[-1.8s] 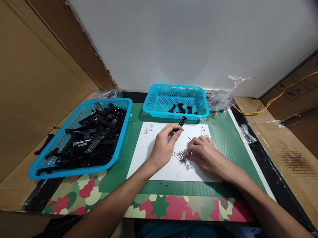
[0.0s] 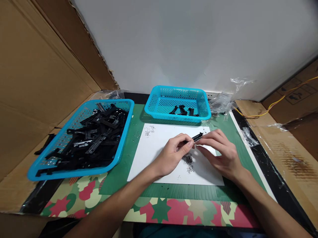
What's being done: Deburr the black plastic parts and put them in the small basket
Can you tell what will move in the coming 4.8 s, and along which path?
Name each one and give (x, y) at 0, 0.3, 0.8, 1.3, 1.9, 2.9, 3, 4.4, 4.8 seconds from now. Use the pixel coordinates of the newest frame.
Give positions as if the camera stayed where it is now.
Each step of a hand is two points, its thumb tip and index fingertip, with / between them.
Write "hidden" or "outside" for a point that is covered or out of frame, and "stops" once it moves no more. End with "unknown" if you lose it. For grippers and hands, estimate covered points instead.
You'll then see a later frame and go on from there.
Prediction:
left hand: (195, 141)/(195, 149) (195, 141)/(193, 150) (195, 147)/(193, 134) (195, 150)/(198, 135) (196, 151)/(198, 137) (195, 145)/(202, 137) (196, 147)/(201, 135) (197, 142)/(194, 148) (197, 142)/(195, 149)
right hand: (200, 146)/(195, 146) (202, 148)/(193, 148) (202, 147)/(198, 149) (201, 149)/(198, 151) (201, 152)/(201, 155) (202, 146)/(197, 144) (202, 148)/(197, 145) stops

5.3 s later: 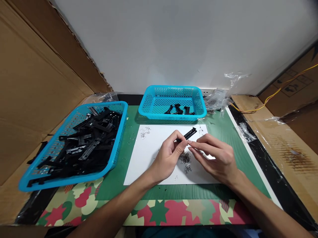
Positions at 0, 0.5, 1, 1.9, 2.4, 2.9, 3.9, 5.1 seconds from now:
black plastic part: (188, 135) (187, 135) (191, 134) (194, 136) (195, 137) (196, 136) (196, 138) (186, 140)
left hand: (188, 140)/(185, 147) (188, 141)/(190, 144) (191, 147)/(192, 128) (191, 149)/(196, 130) (192, 149)/(197, 132) (192, 149)/(198, 132) (193, 150)/(199, 134) (185, 143)/(183, 140)
right hand: (194, 149)/(187, 145) (195, 146)/(192, 145) (197, 146)/(196, 152) (197, 146)/(200, 157) (198, 146)/(202, 157) (197, 146)/(201, 157) (197, 151)/(200, 158) (194, 141)/(194, 143)

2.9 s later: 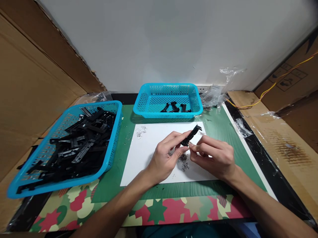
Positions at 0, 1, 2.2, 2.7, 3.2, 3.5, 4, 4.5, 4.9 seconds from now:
black plastic part: (192, 135) (192, 136) (182, 139) (180, 138) (180, 143) stops
thin metal deburring tool: hidden hidden hidden (195, 147) (185, 127) (183, 130) (183, 132) (182, 134) (185, 131)
left hand: (187, 148)/(193, 131) (189, 149)/(195, 132) (181, 142)/(179, 139) (176, 142)/(177, 138) (181, 146)/(180, 142) (183, 146)/(181, 143) (182, 146)/(182, 144) (184, 147)/(182, 148) (181, 146)/(182, 144)
right hand: (193, 145)/(198, 156) (193, 149)/(196, 157) (190, 140)/(190, 141) (202, 152)/(207, 156) (181, 137)/(184, 142) (181, 139)/(182, 143) (181, 141)/(183, 144) (181, 142)/(183, 148) (183, 141)/(183, 147)

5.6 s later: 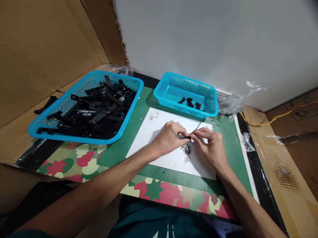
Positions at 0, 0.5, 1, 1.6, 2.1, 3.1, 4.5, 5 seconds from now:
black plastic part: (188, 136) (187, 121) (185, 91) hidden hidden hidden hidden hidden
black plastic part: hidden hidden hidden hidden hidden (110, 81) (185, 126) (201, 123)
thin metal deburring tool: (197, 127) (195, 140) (199, 146) stops
left hand: (188, 140)/(187, 139) (183, 124)/(186, 121) (188, 92)/(188, 90) (152, 86)/(154, 83) (115, 107)/(112, 105) (114, 70)/(110, 76) (199, 113)/(189, 123) (209, 121)/(204, 117)
right hand: (192, 135)/(189, 140) (194, 143)/(200, 150) (211, 134)/(217, 146) (219, 180)/(222, 161) unknown

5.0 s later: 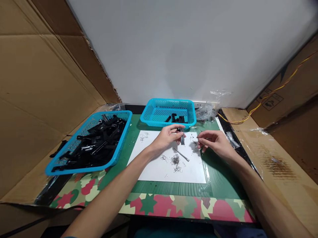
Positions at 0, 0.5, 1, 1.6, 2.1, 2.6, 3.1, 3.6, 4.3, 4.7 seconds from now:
black plastic part: (181, 135) (177, 136) (186, 139) (186, 140) (186, 141) (184, 138) (181, 141) stops
left hand: (185, 132)/(184, 129) (182, 138)/(182, 136) (187, 144)/(189, 146) (188, 144)/(188, 149) (187, 144)/(187, 150) (185, 142)/(186, 134) (184, 145)/(183, 142) (184, 145)/(184, 144) (185, 145)/(184, 144) (183, 144)/(184, 142)
right hand: (198, 139)/(197, 139) (195, 139)/(194, 139) (192, 143)/(193, 142) (189, 146)/(189, 145) (191, 147)/(187, 146) (195, 140)/(196, 143) (188, 140)/(189, 143) (186, 138)/(187, 141) (185, 139)/(188, 142) (187, 144)/(189, 148)

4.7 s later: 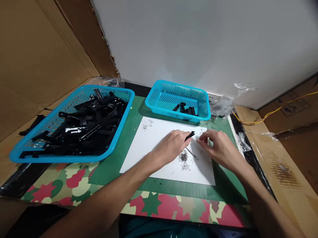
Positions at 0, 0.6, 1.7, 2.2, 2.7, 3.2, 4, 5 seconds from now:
thin metal deburring tool: (191, 153) hidden (202, 128) (204, 125) (203, 127) (199, 127) (199, 136) (202, 127)
right hand: (198, 140)/(199, 144) (209, 149)/(209, 151) (197, 131)/(197, 131) (202, 128)/(200, 128) (196, 129)/(199, 132) (202, 131)/(198, 132) (197, 136)/(194, 136) (201, 130)/(197, 132)

